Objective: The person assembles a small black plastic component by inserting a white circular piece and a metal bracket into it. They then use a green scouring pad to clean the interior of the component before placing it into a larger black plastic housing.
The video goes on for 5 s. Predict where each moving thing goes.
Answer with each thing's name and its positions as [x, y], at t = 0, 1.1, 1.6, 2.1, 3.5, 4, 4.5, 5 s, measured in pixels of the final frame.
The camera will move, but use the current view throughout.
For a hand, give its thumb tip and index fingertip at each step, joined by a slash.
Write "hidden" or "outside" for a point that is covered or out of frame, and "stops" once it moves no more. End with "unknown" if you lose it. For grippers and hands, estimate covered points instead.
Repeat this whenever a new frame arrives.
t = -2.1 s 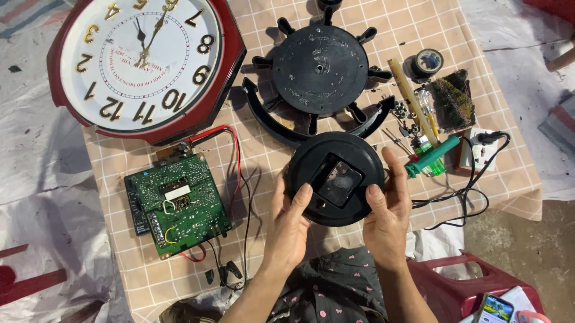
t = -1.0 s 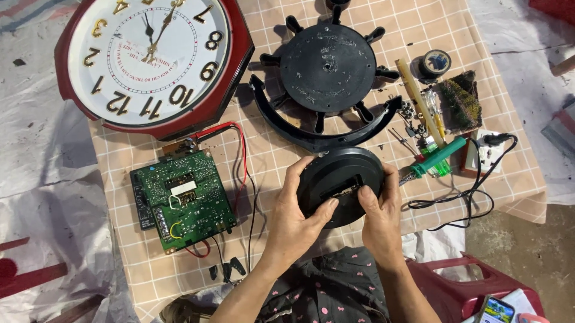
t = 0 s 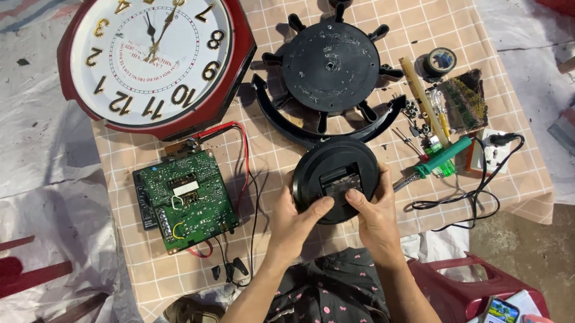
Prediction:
round black plastic cover with square opening: [335, 179] [325, 184] [318, 189] [321, 169] [318, 163] stops
green-handled soldering iron: [429, 165] [429, 165] [429, 165] [429, 165] [429, 165] [426, 168] [431, 161] [439, 149]
left hand: [332, 208]/[313, 180] [308, 186]/[301, 173] [318, 198]/[302, 177] [317, 174]/[287, 150] [282, 163]/[278, 145] stops
right hand: [344, 186]/[363, 161] [391, 184]/[375, 168] [350, 202]/[353, 180] [345, 184]/[366, 155] [422, 180]/[434, 167] [404, 173]/[418, 162] [409, 173]/[422, 160] [422, 154]/[437, 142]

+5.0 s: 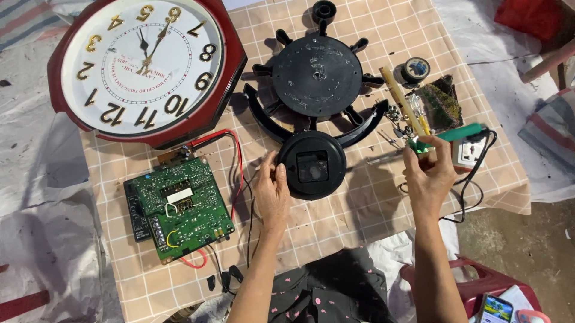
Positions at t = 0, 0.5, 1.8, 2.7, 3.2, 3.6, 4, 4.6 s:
green-handled soldering iron: [424, 144] [409, 140] [412, 137] [405, 141] stops
long yellowish hot glue stick: [404, 106] [404, 106] [404, 106] [404, 106] [409, 109] [418, 104] [381, 165] [353, 224]
left hand: [281, 162]/[273, 149] [280, 162]/[274, 149] [275, 164]/[275, 151] [274, 162]/[274, 148] [276, 164]/[276, 150] [276, 166]/[275, 153] [273, 169]/[272, 155] [336, 259]/[333, 216]
right hand: [409, 149]/[422, 136] [402, 140]/[413, 133] [421, 148]/[428, 135] [425, 138]/[425, 134] [419, 126]/[422, 121] [430, 141]/[425, 136] [388, 196]/[378, 193] [373, 242]/[362, 246]

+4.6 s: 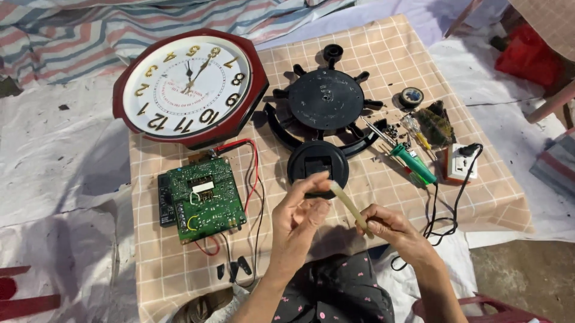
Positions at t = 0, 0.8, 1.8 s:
long yellowish hot glue stick: [350, 208] [366, 205] [417, 168]
left hand: [328, 204]/[327, 175] [302, 203]/[300, 201] [331, 191]/[314, 139]
right hand: [368, 224]/[358, 230] [378, 221]/[371, 205] [388, 154]/[385, 156]

